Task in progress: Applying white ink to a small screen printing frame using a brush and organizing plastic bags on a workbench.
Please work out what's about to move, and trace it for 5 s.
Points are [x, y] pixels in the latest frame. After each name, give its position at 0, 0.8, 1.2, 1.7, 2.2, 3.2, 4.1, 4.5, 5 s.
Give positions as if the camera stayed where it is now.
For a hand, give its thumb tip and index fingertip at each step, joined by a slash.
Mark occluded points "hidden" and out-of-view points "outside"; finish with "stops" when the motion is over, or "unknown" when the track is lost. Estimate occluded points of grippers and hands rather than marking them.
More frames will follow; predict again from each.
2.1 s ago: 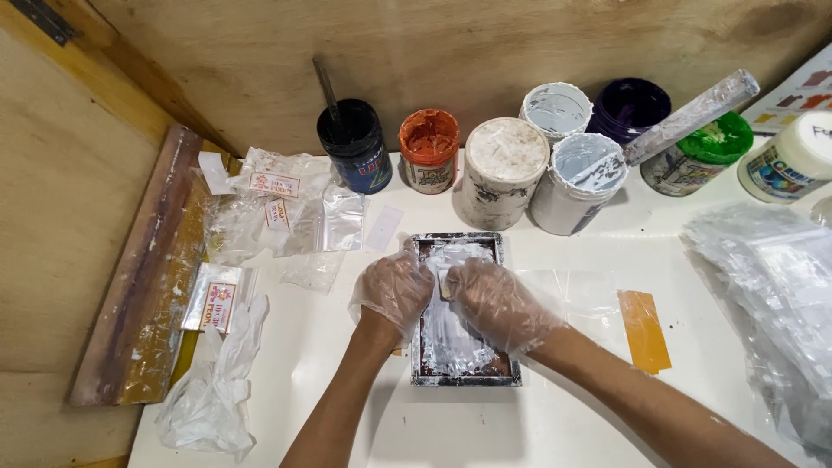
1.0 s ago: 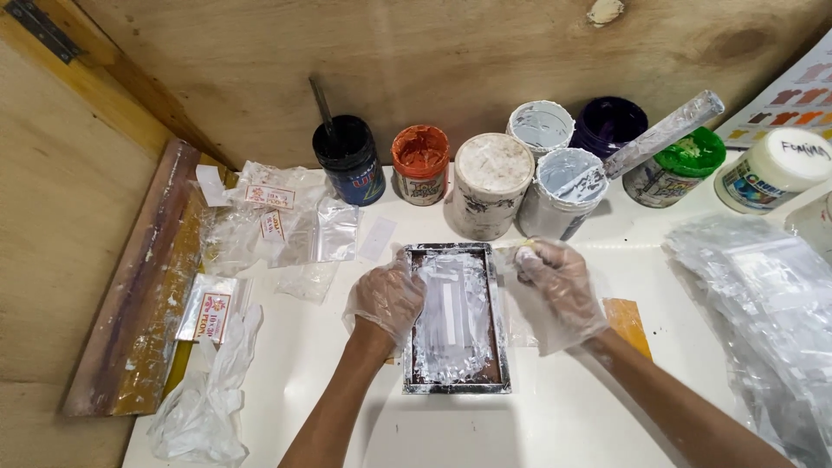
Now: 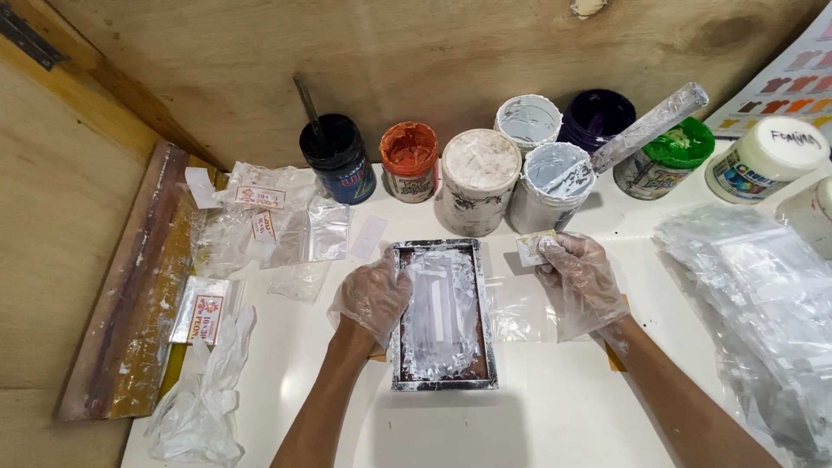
small screen printing frame: [442, 315] [361, 286] [335, 278] [419, 312] [374, 299] [492, 307] stops
small yellowish squeegee: [534, 250] [535, 252] [545, 246] [525, 238] [521, 235] [524, 240] [506, 251] [487, 257] [482, 272]
left hand: [403, 274]/[389, 253] [324, 257]/[310, 247] [300, 254]/[282, 243] [376, 272]/[366, 254] [340, 266]/[329, 251] [447, 261]/[432, 245] [457, 273]/[441, 257] [450, 274]/[433, 250] [452, 274]/[432, 248]
right hand: [539, 240]/[542, 255] [539, 244]/[545, 263] [554, 237]/[554, 259] [526, 232]/[530, 258] [529, 228]/[533, 257] [524, 227]/[522, 237] [510, 249]/[508, 252] [489, 253]/[498, 254] [495, 281]/[503, 286]

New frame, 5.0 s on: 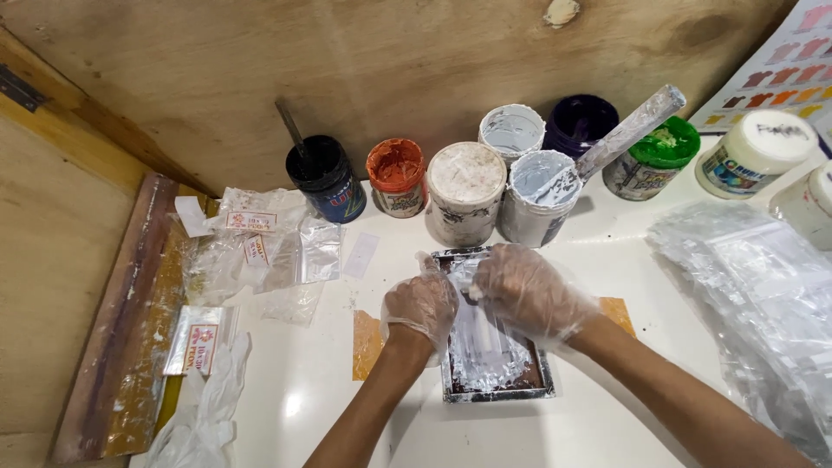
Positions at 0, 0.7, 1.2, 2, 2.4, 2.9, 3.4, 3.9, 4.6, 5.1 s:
small screen printing frame: [491, 324] [491, 323] [491, 322] [491, 323] [489, 323] [489, 323] [486, 322] [488, 321] [425, 318] [345, 311]
small yellowish squeegee: [476, 286] [470, 278] [475, 310] [507, 281] [497, 294] [483, 291] [494, 363] [553, 255] [559, 264] [552, 272]
left hand: [446, 289]/[425, 263] [446, 289]/[427, 264] [448, 289]/[430, 269] [445, 294]/[428, 270] [441, 287]/[427, 268] [441, 287]/[431, 274] [428, 291]/[421, 255] [447, 291]/[429, 270] [393, 280]/[382, 277] [321, 267]/[313, 260]
right hand: [490, 294]/[498, 299] [484, 292]/[488, 280] [484, 321]/[490, 327] [512, 286]/[502, 282] [501, 300]/[503, 309] [495, 294]/[501, 307] [506, 339]/[510, 345] [561, 253]/[554, 254] [565, 255]/[563, 262] [557, 257]/[545, 271]

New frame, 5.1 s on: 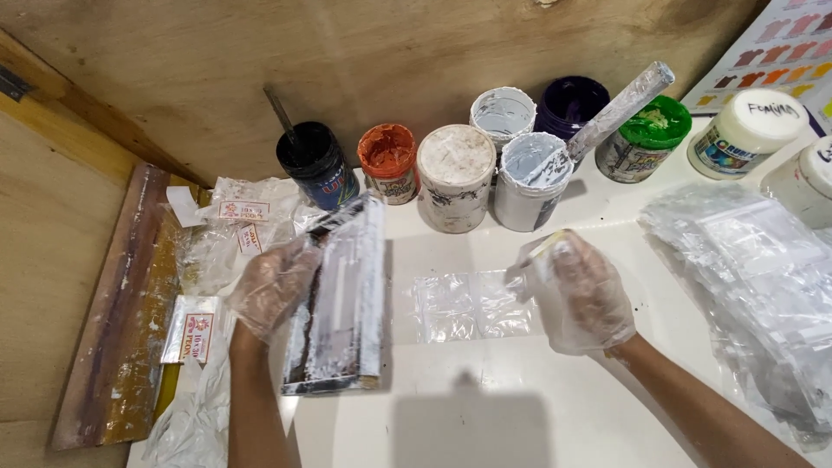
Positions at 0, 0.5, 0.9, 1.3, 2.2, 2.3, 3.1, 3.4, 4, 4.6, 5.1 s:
small screen printing frame: [338, 296] [327, 287] [334, 291] [510, 333] [544, 304] [544, 303] [545, 304] [546, 304] [546, 304] [546, 302] [539, 301]
small yellowish squeegee: [541, 251] [413, 345] [431, 327] [612, 226] [583, 231] [583, 230] [545, 242] [528, 262] [542, 244] [528, 275] [542, 326]
left hand: [313, 253]/[305, 246] [304, 249]/[304, 253] [329, 254]/[320, 252] [456, 283]/[445, 267] [497, 267]/[479, 265] [500, 266]/[482, 267] [502, 270]/[486, 277] [500, 271]/[492, 279] [501, 268]/[491, 280] [501, 270]/[489, 279] [482, 274]/[469, 239]
right hand: [545, 236]/[533, 250] [439, 297]/[440, 299] [429, 328]/[428, 326] [624, 214]/[600, 228] [590, 210]/[578, 216] [586, 209]/[576, 214] [555, 240]/[560, 256] [541, 265]/[539, 275] [554, 260]/[548, 260] [533, 282]/[524, 287] [567, 342]/[548, 316]

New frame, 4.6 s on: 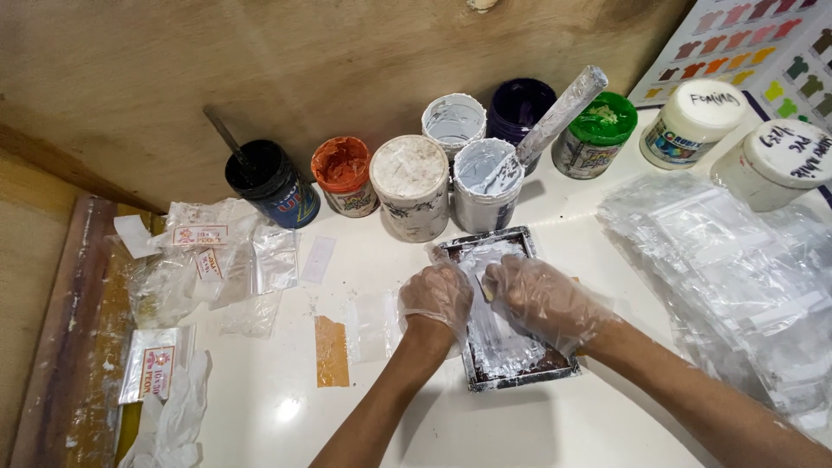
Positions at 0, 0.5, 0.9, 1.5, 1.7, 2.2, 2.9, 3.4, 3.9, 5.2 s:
small screen printing frame: [507, 309] [503, 307] [503, 310] [507, 311] [508, 311] [509, 313] [505, 309] [509, 312] [509, 312] [587, 288]
small yellowish squeegee: [487, 285] [503, 336] [514, 351] [516, 259] [515, 263] [505, 268] [523, 359] [501, 247] [499, 243] [573, 209]
left hand: [459, 281]/[450, 290] [445, 285]/[430, 250] [445, 285]/[431, 252] [466, 291]/[451, 290] [466, 290]/[450, 290] [462, 281]/[453, 290] [460, 285]/[439, 259] [459, 308]/[445, 272] [399, 268]/[417, 255] [416, 292]/[397, 260]
right hand: [493, 291]/[484, 296] [527, 351]/[510, 324] [509, 347]/[513, 357] [520, 259]/[521, 269] [513, 271]/[513, 280] [510, 272]/[514, 288] [528, 357]/[509, 357] [526, 236]/[521, 239] [538, 228]/[538, 220] [605, 230]/[612, 215]

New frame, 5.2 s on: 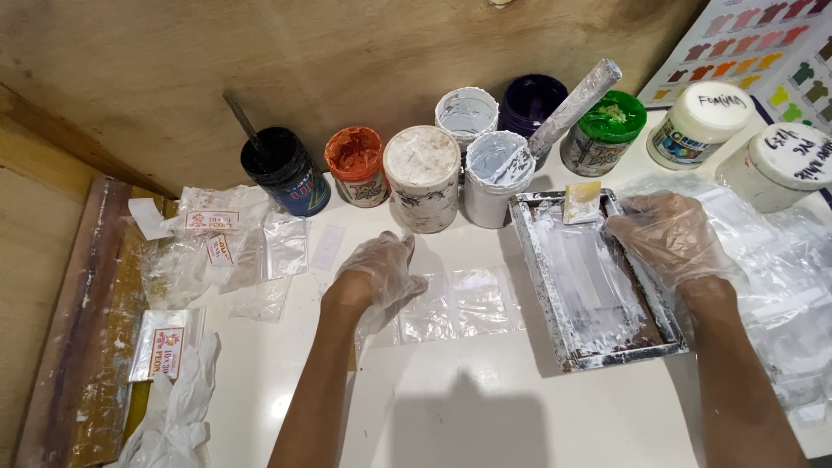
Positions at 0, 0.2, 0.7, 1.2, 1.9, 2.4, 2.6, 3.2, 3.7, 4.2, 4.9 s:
small screen printing frame: [594, 279] [588, 289] [558, 302] [551, 313] [453, 415] [468, 403] stops
small yellowish squeegee: [582, 203] [567, 209] [527, 220] [510, 231] [385, 399] [397, 397] stops
clear plastic bag with white stripe: [413, 313] [413, 313] [413, 313] [413, 313] [413, 313] [413, 313] [413, 313] [413, 313] [413, 313] [426, 302] [426, 305]
left hand: [426, 281]/[407, 250] [412, 269]/[399, 240] [359, 244]/[359, 241] [335, 232]/[339, 251] [338, 227]/[339, 244] [383, 210]/[380, 175] [539, 304]/[512, 212] [513, 269]/[539, 285] [428, 273]/[420, 275] [426, 279]/[428, 279] [430, 281]/[429, 281]
right hand: [613, 223]/[620, 210] [594, 232]/[598, 214] [548, 242]/[557, 216] [538, 254]/[540, 242] [413, 374]/[401, 361] [479, 207]/[415, 176] [575, 169]/[484, 128] [563, 180]/[512, 137] [536, 173]/[555, 217] [535, 150]/[531, 187] [525, 152]/[523, 186]

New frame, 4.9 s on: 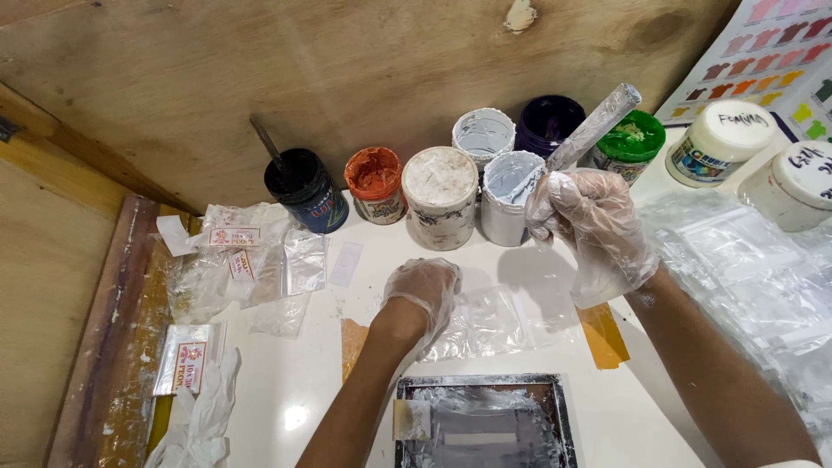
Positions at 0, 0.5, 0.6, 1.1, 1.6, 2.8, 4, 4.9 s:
clear plastic bag with white stripe: [442, 331] [418, 320] [408, 315] [407, 297] [432, 278] [457, 286] [730, 315] outside
clear plastic bag with white stripe: [510, 319] [478, 295] [468, 290] [431, 246] [465, 255] [518, 235] [644, 142] outside
left hand: [444, 300]/[443, 300] [433, 292]/[434, 296] [423, 282]/[422, 284] [394, 246]/[390, 253] [412, 265]/[415, 264] [459, 275]/[434, 291] [649, 304]/[641, 291] outside/[823, 294]
right hand: [539, 178]/[537, 211] [523, 222]/[513, 232] [521, 257]/[500, 257] [464, 318]/[413, 278] [470, 240]/[476, 238] [478, 234]/[476, 216] [621, 106]/[630, 109] [769, 155]/[780, 156]

